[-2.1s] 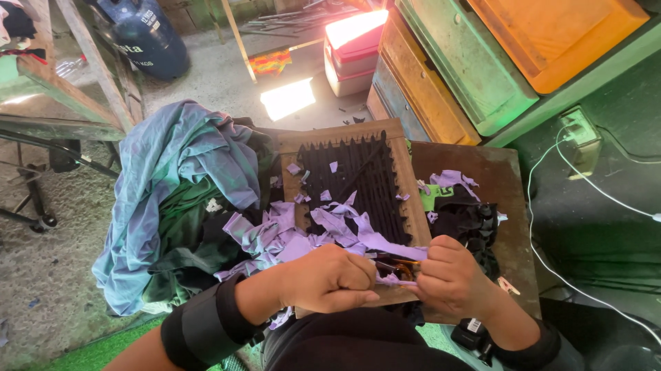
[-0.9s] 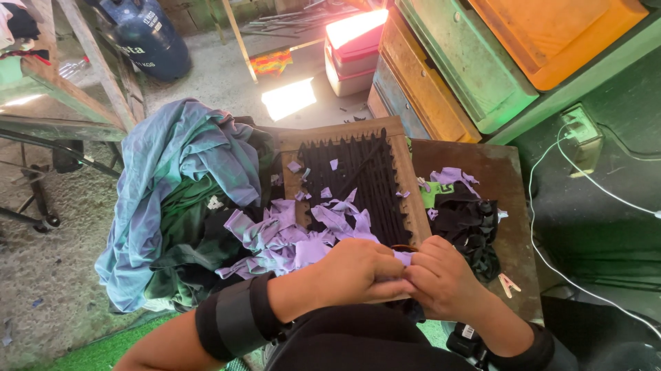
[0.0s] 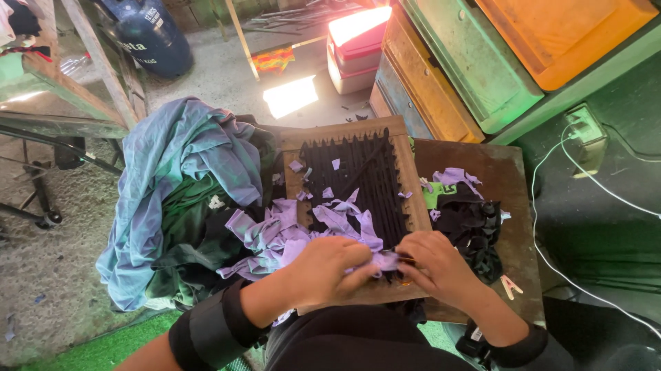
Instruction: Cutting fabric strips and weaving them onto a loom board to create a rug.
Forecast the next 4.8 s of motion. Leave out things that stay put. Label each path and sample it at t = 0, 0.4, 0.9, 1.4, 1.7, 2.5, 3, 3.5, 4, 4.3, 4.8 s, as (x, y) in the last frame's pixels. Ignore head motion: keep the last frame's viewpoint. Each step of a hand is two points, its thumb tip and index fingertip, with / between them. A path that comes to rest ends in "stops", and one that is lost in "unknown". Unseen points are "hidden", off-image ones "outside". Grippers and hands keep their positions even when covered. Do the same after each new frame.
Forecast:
scissors with amber handles: (393, 256) (389, 254) (421, 229) (416, 241) (411, 243) (401, 241) (402, 246) (397, 249) (400, 253) (400, 255) (402, 249)
long lilac fabric strip: (382, 262) (358, 247) (347, 233) (358, 236) (362, 240) (359, 245) (356, 235) (359, 234) (355, 237) (360, 242) (353, 237)
left hand: (377, 276)/(363, 270) (354, 247)/(367, 240) (351, 236)/(354, 236) (356, 245)/(361, 243) (359, 248)/(367, 247) (363, 250)/(358, 246) (357, 235)/(360, 236) (358, 237)/(360, 242) (355, 236)/(352, 243) (359, 245)/(364, 248) (359, 247)/(360, 244)
right hand: (400, 267)/(402, 249) (403, 276)/(395, 251) (455, 258)/(443, 233) (447, 271)/(438, 229) (439, 273)/(431, 232) (422, 272)/(421, 230) (433, 278)/(414, 243) (424, 292)/(408, 247) (439, 292)/(407, 252) (436, 291)/(408, 253) (424, 289)/(417, 244)

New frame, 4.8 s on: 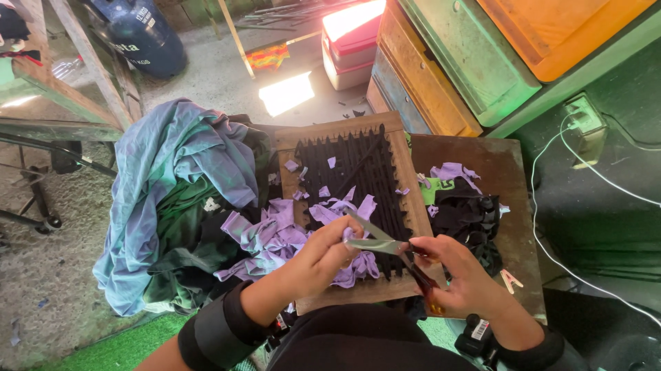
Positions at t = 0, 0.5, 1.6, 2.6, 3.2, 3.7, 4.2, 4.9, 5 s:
scissors with amber handles: (399, 247) (398, 246) (401, 242) (407, 247) (432, 232) (403, 248) (399, 254) (405, 263) (405, 264)
long lilac fabric strip: (349, 236) (351, 240) (358, 236) (390, 261) (393, 244) (376, 232) (377, 238) (362, 234) (360, 239)
left hand: (356, 246)/(357, 243) (360, 248)/(366, 247) (359, 243)/(356, 244) (393, 264)/(388, 248) (383, 260)/(379, 256) (364, 244)/(368, 246) (361, 250)/(365, 257) (358, 240)/(375, 216) (356, 241)/(374, 235)
right hand: (423, 286)/(415, 240) (426, 278)/(419, 235) (430, 272)/(416, 237) (402, 272)/(402, 233) (419, 261)/(424, 220) (422, 295)/(405, 237) (414, 300)/(400, 250) (421, 306)/(400, 265) (423, 306)/(401, 265)

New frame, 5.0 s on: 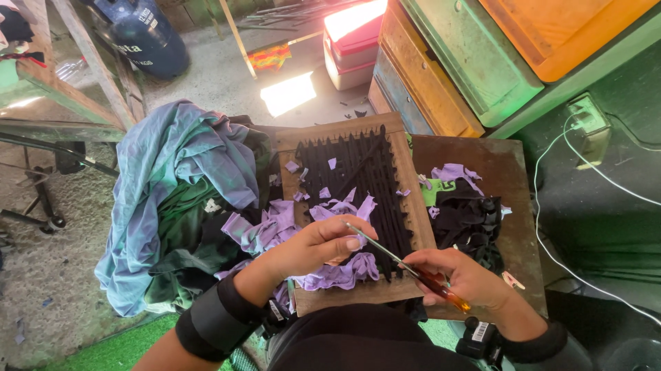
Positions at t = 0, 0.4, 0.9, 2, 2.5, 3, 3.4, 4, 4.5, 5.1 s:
scissors with amber handles: (405, 265) (399, 267) (401, 222) (383, 238) stops
long lilac fabric strip: (359, 240) (353, 246) (351, 218) (391, 230) (390, 221) (408, 231) (395, 240) (382, 239) (375, 238) (368, 264)
left hand: (355, 242)/(373, 236) (357, 246)/(373, 246) (351, 220)/(351, 211) (325, 234)/(315, 228) (352, 205)/(345, 218) (352, 259)/(346, 237) (379, 239)/(366, 239) (369, 266)/(377, 230) (337, 237)/(330, 249) (369, 283)/(377, 239)
right hand: (422, 307)/(401, 266) (416, 307)/(401, 271) (418, 263)/(416, 226) (446, 221)/(435, 214) (430, 239)/(419, 231) (442, 231)/(431, 229) (415, 248)/(407, 245) (425, 257)/(412, 253) (425, 243)/(411, 237) (382, 270)/(386, 264)

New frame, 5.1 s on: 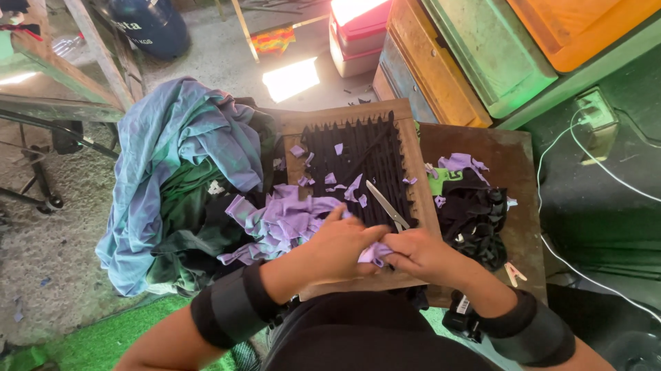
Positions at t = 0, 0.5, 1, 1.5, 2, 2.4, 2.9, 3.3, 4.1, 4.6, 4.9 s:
long lilac fabric strip: (375, 254) (363, 254) (382, 245) (417, 226) (444, 217) (426, 208) (418, 235) (461, 230) (464, 221) stops
bundle of lilac fabric strips: (279, 222) (279, 222) (279, 222) (279, 222) (279, 222) (279, 222) (279, 222) (279, 222) (321, 218) (344, 218) (313, 250)
left hand: (376, 272)/(387, 228) (358, 244)/(363, 267) (375, 241)/(392, 229) (372, 241)/(373, 243) (353, 263)/(347, 259) (355, 242)/(364, 233) (372, 242)/(390, 222) (311, 264)/(322, 235) (311, 216)/(318, 189) (295, 219)/(293, 179) (287, 207)/(273, 197)
right hand: (387, 260)/(391, 254) (387, 271)/(380, 259) (404, 248)/(402, 238) (472, 214)/(465, 210) (546, 187)/(538, 184) (482, 201)/(479, 190) (426, 232)/(416, 217) (466, 240)/(464, 221) (398, 241)/(390, 202) (363, 227)/(359, 205) (345, 264)/(335, 231)

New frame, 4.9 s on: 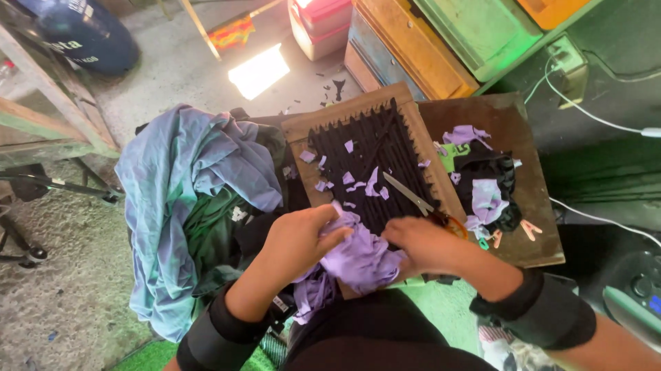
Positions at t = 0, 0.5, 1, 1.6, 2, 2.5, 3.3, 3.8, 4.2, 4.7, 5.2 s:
scissors with amber handles: (423, 206) (423, 206) (423, 206) (423, 206) (423, 206) (423, 206) (427, 208) (443, 211) (439, 232) (433, 231) (428, 229)
short lilac fabric piece: hidden (371, 230) (394, 240) (411, 230) (418, 236) (424, 229) (405, 214) (393, 196) (395, 189) stops
left hand: (348, 234)/(329, 226) (350, 234)/(356, 223) (376, 260)/(377, 241) (415, 232)/(408, 232) (418, 231)/(419, 223) (423, 239)/(415, 235) (406, 218)/(400, 174) (394, 209)/(396, 179) (397, 204)/(391, 166) (400, 201)/(393, 163) (400, 202)/(395, 161)
right hand: (399, 268)/(381, 239) (393, 237)/(384, 232) (416, 224)/(414, 230) (428, 223)/(419, 216) (427, 232)/(422, 220) (437, 212)/(440, 206) (441, 238)/(439, 215) (470, 238)/(457, 215) (468, 270)/(441, 225) (460, 270)/(434, 226) (452, 263)/(431, 226)

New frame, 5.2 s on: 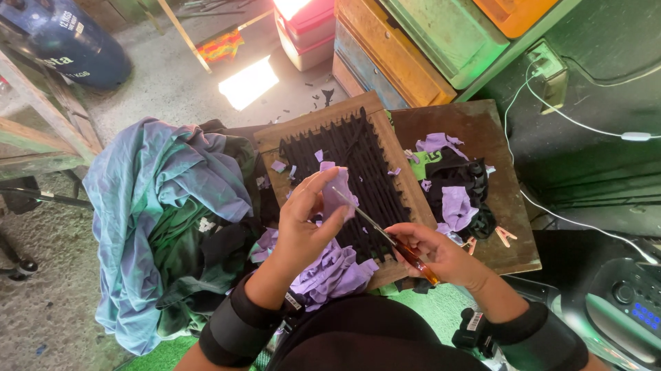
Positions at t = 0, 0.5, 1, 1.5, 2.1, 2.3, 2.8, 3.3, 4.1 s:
short lilac fabric piece: (338, 195) (340, 187) (346, 179) (349, 179) (347, 186) (347, 186) (345, 187) (338, 184) (334, 186)
left hand: (344, 211)/(335, 169) (335, 205)/(335, 159) (345, 198)/(341, 152) (350, 197)/(348, 150) (348, 205)/(344, 156) (351, 203)/(340, 153) (351, 205)/(327, 148) (337, 195)/(335, 193) (339, 192)/(337, 190)
right hand: (405, 271)/(388, 232) (406, 266)/(391, 225) (408, 261)/(394, 223) (404, 261)/(393, 225) (402, 265)/(391, 228) (409, 262)/(394, 227) (404, 259)/(394, 227) (396, 260)/(389, 228) (400, 253)/(387, 223)

